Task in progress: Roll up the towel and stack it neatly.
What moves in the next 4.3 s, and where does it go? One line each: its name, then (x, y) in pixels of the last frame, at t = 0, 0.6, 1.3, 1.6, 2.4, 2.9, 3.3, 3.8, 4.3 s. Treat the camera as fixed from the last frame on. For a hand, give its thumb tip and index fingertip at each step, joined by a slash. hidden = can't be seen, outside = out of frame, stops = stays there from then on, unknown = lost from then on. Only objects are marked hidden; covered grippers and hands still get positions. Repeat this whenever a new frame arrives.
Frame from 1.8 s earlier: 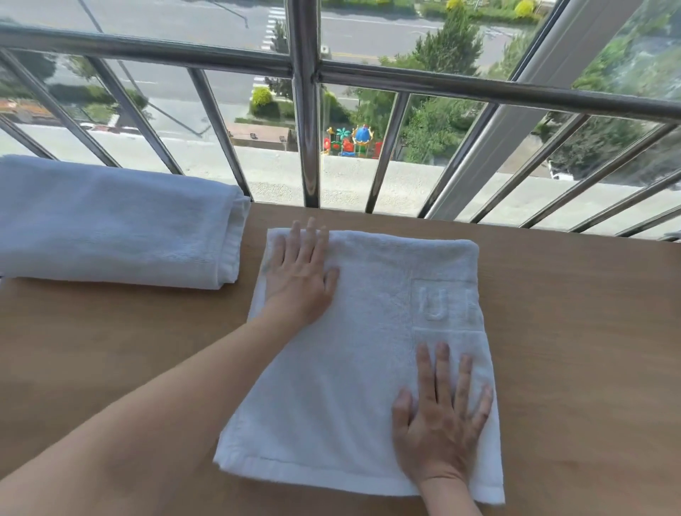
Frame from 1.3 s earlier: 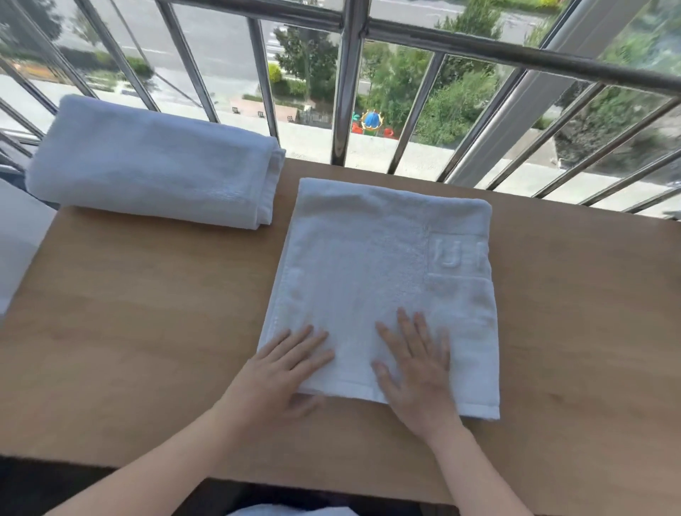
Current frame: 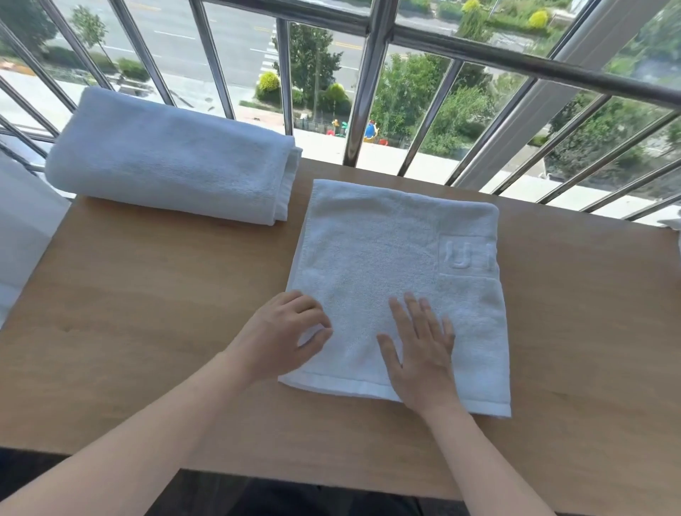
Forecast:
white embossed hotel towel: (402, 293) (402, 293) (397, 285) (421, 302) stops
left hand: (329, 329)/(325, 329) (358, 208)/(355, 182) (340, 311)/(347, 282) (385, 263)/(382, 243) (419, 303)/(417, 270) (395, 220)/(383, 191) (395, 335)/(398, 295) (395, 334)/(385, 296) (390, 367)/(388, 327)
right hand: (384, 331)/(394, 297) (374, 325)/(395, 288) (436, 307)/(446, 281) (432, 321)/(441, 331) (457, 269)/(462, 239) (457, 311)/(476, 280) (439, 332)/(449, 296) (460, 359)/(478, 324) (501, 381)/(516, 346)

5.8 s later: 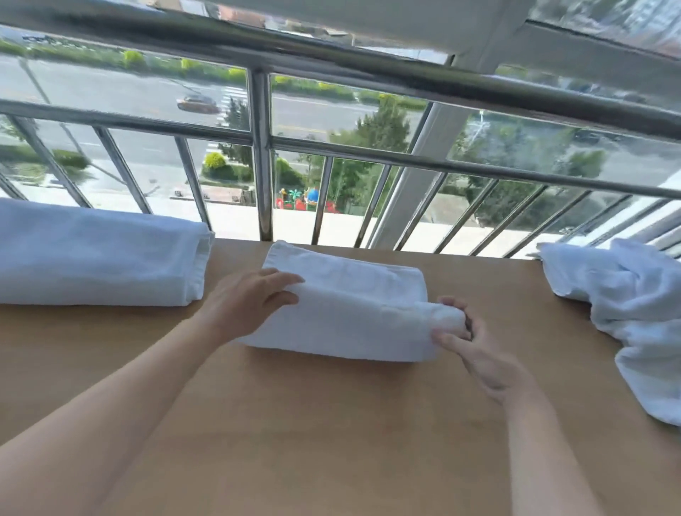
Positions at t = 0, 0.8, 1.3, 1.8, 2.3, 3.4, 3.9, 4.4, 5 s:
white embossed hotel towel: (346, 311) (359, 273) (354, 280) (355, 277) (355, 277) (354, 289) (245, 279) (45, 217) (69, 241)
left hand: (293, 294)/(300, 277) (290, 235)/(286, 235) (286, 240)/(282, 244) (351, 249)/(349, 230) (301, 240)/(289, 227) (302, 239)/(289, 272) (158, 205)/(156, 241) outside outside
right hand: (428, 336)/(435, 303) (437, 252)/(435, 258) (420, 251)/(422, 253) (390, 239)/(390, 226) (374, 256)/(383, 235) (418, 255)/(413, 252) (342, 238)/(337, 236) (172, 167)/(177, 163) (163, 196)/(173, 194)

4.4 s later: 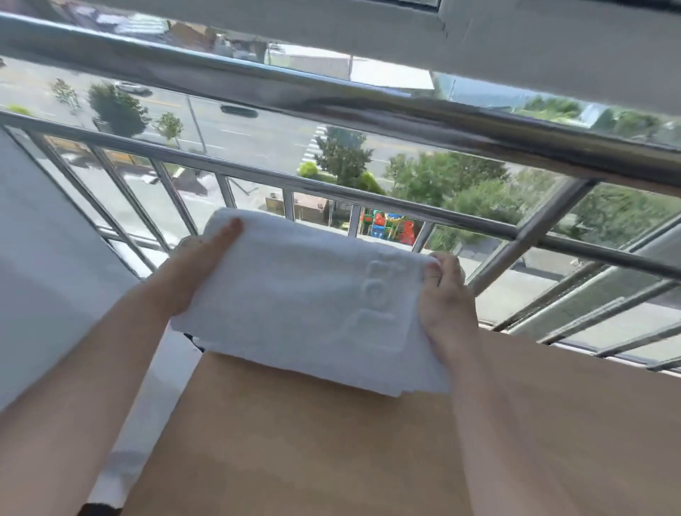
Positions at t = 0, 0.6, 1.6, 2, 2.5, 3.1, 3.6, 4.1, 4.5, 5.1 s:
white embossed hotel towel: (314, 300) (304, 310) (312, 302) stops
left hand: (237, 216)/(230, 252) (248, 241)/(231, 242) (310, 284)/(315, 253) (353, 325)/(337, 285) outside/(600, 498) outside outside outside outside outside
right hand: (437, 262)/(431, 253) (396, 277)/(397, 271) (360, 301)/(381, 272) (415, 378)/(433, 343) outside outside outside outside outside outside

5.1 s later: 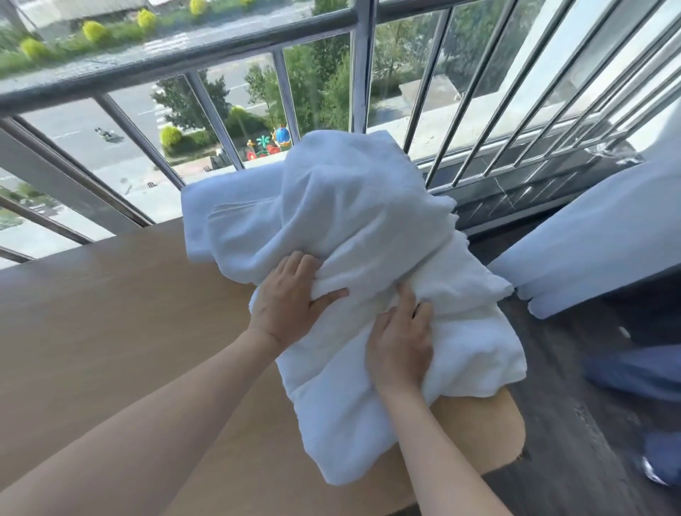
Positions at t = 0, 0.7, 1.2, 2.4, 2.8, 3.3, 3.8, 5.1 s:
white embossed hotel towel: (367, 287) (115, 408) outside (11, 427) (7, 441) outside outside outside
left hand: (343, 286)/(312, 277) outside outside outside outside outside outside outside
right hand: (392, 312)/(401, 287) (62, 448)/(88, 375) outside (30, 435)/(36, 399) outside outside outside outside

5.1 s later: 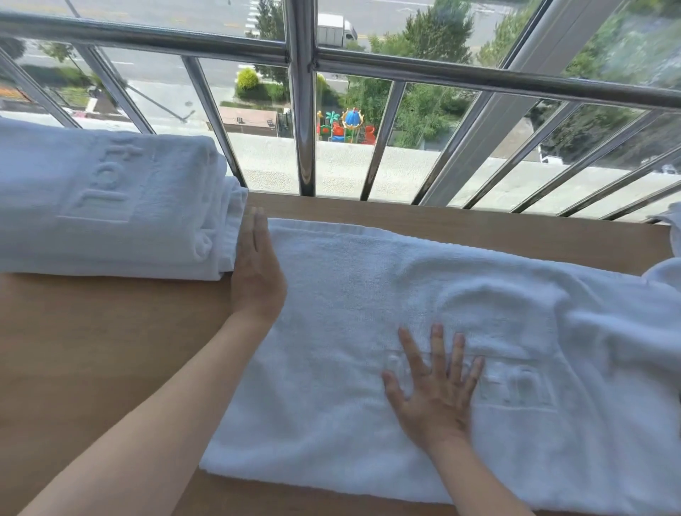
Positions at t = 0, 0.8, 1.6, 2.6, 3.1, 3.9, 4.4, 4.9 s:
white embossed hotel towel: (452, 367) (430, 350) (430, 350) (430, 350) (430, 350) (462, 339) (469, 341) (458, 354)
small white hand towel: (667, 277) (667, 277) (667, 277) outside outside stops
left hand: (259, 261)/(255, 212) (366, 401)/(363, 356) (654, 416)/(660, 368) outside/(661, 328) outside/(663, 327) (672, 333)/outside (663, 332)/(652, 293) outside/(675, 292)
right hand: (388, 374)/(408, 331) (415, 398)/(423, 358) outside outside outside outside outside outside

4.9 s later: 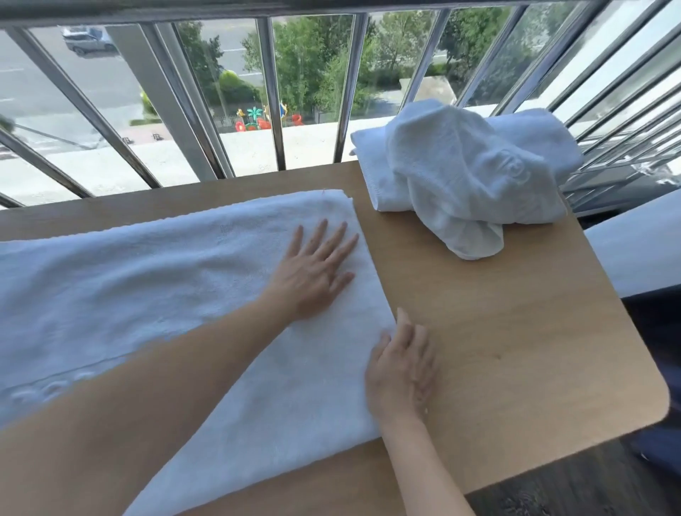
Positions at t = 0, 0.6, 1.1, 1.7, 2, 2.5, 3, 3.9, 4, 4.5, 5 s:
left hand: (350, 268)/(352, 231) (245, 318)/(237, 277) (240, 313)/(231, 275) (226, 383)/(212, 333) (228, 381)/(215, 334) (138, 411)/(139, 364) (80, 346)/(107, 308) (23, 403)/(30, 356) outside outside outside
right hand: (385, 342)/(400, 320) (297, 242)/(299, 210) (286, 256)/(286, 222) (254, 390)/(259, 344) (353, 351)/(377, 316) (208, 365)/(232, 320) (101, 366)/(154, 328) (107, 363)/(160, 325) (104, 362)/(158, 325) outside outside/(15, 380)

